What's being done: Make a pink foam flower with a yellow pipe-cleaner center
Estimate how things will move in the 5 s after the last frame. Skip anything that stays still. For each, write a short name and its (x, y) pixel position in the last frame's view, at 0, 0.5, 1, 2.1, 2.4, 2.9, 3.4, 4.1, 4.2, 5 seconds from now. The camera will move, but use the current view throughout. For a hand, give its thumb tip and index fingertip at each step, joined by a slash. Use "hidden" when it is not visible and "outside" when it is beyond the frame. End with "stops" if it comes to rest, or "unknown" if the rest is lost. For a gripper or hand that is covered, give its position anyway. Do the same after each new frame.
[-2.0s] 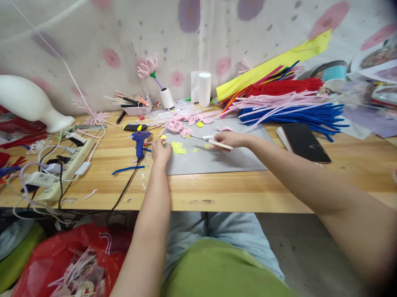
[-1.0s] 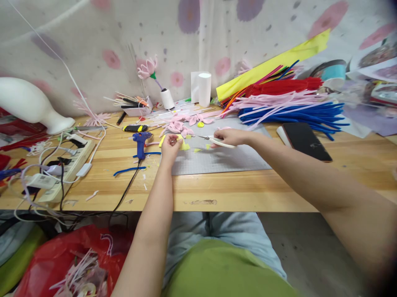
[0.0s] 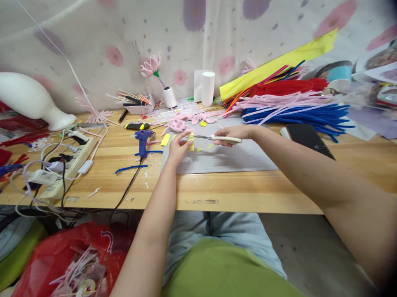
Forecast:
white-handled scissors: (217, 138) (220, 139) (211, 141) (236, 135) (235, 134) (245, 133) stops
small yellow fringed piece: (192, 137) (190, 137) (190, 135) (187, 141) hidden hidden hidden (186, 150) stops
left hand: (194, 142)/(191, 132) (194, 142)/(188, 130) (195, 142)/(188, 129) (183, 142)/(183, 134) (182, 145)/(181, 133) (186, 143)/(183, 135) (188, 143)/(189, 141) (209, 142)/(208, 138) (216, 139)/(212, 136) (208, 131)/(207, 131)
right hand: (212, 147)/(218, 147) (215, 148)/(221, 147) (207, 148)/(213, 148) (236, 139)/(240, 132) (237, 137)/(239, 133) (216, 134)/(212, 130) (216, 132)/(215, 125) (216, 127)/(221, 123) (216, 127)/(221, 123) (215, 133)/(217, 128)

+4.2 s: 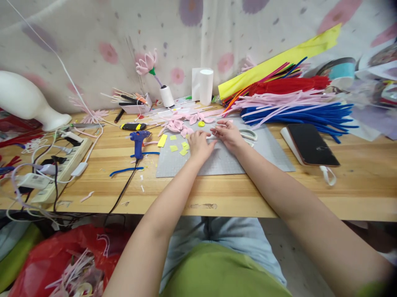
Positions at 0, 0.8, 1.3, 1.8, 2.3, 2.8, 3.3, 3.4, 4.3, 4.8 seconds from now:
blue hot glue gun: (138, 140) (138, 140) (138, 140) (138, 140) (138, 140) (139, 139) (146, 124) (162, 120) (244, 123) (228, 128)
left hand: (214, 140)/(210, 137) (206, 132)/(205, 132) (204, 142)/(204, 143) (190, 143)/(191, 143) (198, 144)/(198, 141) (142, 145)/(132, 143) (153, 134)/(143, 128) (164, 132)/(156, 125) (195, 142)/(197, 140) (197, 141)/(197, 142)
right hand: (215, 127)/(220, 124) (213, 134)/(215, 129) (212, 135)/(213, 130) (217, 134)/(211, 129) (223, 130)/(218, 127) (225, 129)/(221, 125) (205, 139)/(201, 137) (196, 141)/(193, 138) (234, 136)/(236, 135) (220, 134)/(220, 132)

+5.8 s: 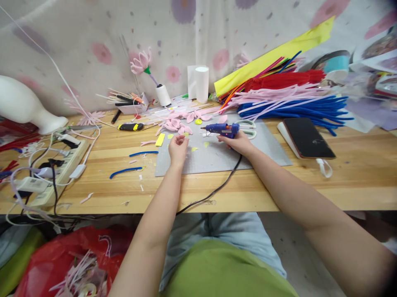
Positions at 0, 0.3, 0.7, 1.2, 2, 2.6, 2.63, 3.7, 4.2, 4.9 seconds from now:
blue hot glue gun: (223, 130) (223, 132) (215, 138) (215, 138) (213, 138) (213, 138) (213, 138) (214, 139) (214, 139) (218, 134)
right hand: (217, 137)/(220, 139) (216, 139)/(218, 139) (211, 146)/(212, 144) (210, 146)/(211, 144) (208, 147)/(210, 146) (208, 146)/(210, 145) (208, 146)/(210, 145) (209, 146)/(211, 145) (210, 146)/(211, 145) (213, 141)/(216, 140)

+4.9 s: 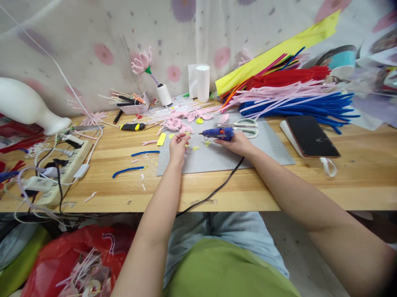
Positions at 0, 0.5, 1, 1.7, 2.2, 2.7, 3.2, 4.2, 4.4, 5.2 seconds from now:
blue hot glue gun: (220, 133) (228, 120) (227, 121) (229, 124) stops
small yellow fringed piece: (187, 134) (183, 135) (183, 136) (186, 138) (186, 137) (196, 141) (197, 143) (200, 141) (199, 139) (197, 139)
small yellow scrap: (208, 144) (208, 144) (208, 144) (208, 144) (207, 144) (204, 142) (202, 141) (201, 140) (200, 139) (198, 139)
left hand: (188, 135)/(185, 135) (180, 133)/(180, 133) (182, 133)/(182, 135) (189, 137)/(188, 137) (190, 139)/(188, 138) (201, 143)/(197, 139) (199, 144)/(196, 139) (202, 143)/(199, 140) (201, 139)/(198, 139) (200, 139)/(192, 137)
right hand: (215, 140)/(217, 139) (221, 126)/(223, 129) (221, 128)/(225, 126) (229, 137)/(239, 126) (209, 142)/(208, 142) (204, 139)/(207, 139) (204, 143)/(205, 139) (201, 141)/(203, 139) (200, 140)/(201, 138) (202, 140)/(199, 133)

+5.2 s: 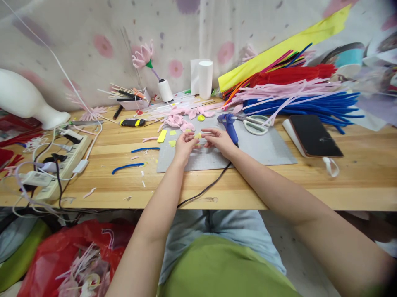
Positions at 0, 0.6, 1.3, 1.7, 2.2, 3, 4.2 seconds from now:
right hand: (203, 138)/(200, 131) (202, 137)/(200, 133) (199, 141)/(201, 136) (199, 139)/(202, 134) (199, 140)/(199, 140) (200, 137)/(199, 140) (199, 132)/(203, 136)

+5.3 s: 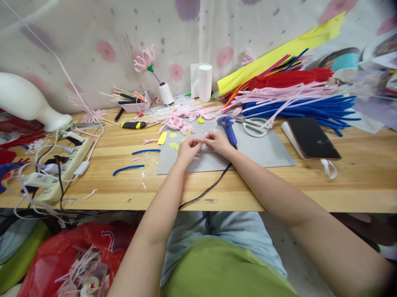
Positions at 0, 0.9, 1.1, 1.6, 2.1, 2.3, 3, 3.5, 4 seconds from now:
small yellow fringed piece: (202, 141) (199, 140) (200, 141) (195, 137) (195, 137) (195, 137) (194, 138) (191, 138) (195, 138)
left hand: (204, 144)/(202, 144) (199, 139)/(201, 138) (199, 140)/(202, 139) (198, 135)/(196, 137) (196, 135)/(195, 136) (195, 135)/(195, 136) (195, 136)/(193, 137) (194, 135)/(192, 139) (197, 137)/(197, 138)
right hand: (196, 139)/(205, 142) (200, 141)/(201, 143) (201, 142)/(201, 143) (203, 137)/(205, 139) (201, 139)/(203, 141) (202, 139)/(204, 142) (202, 140)/(203, 142) (202, 140)/(204, 142) (197, 138)/(198, 138)

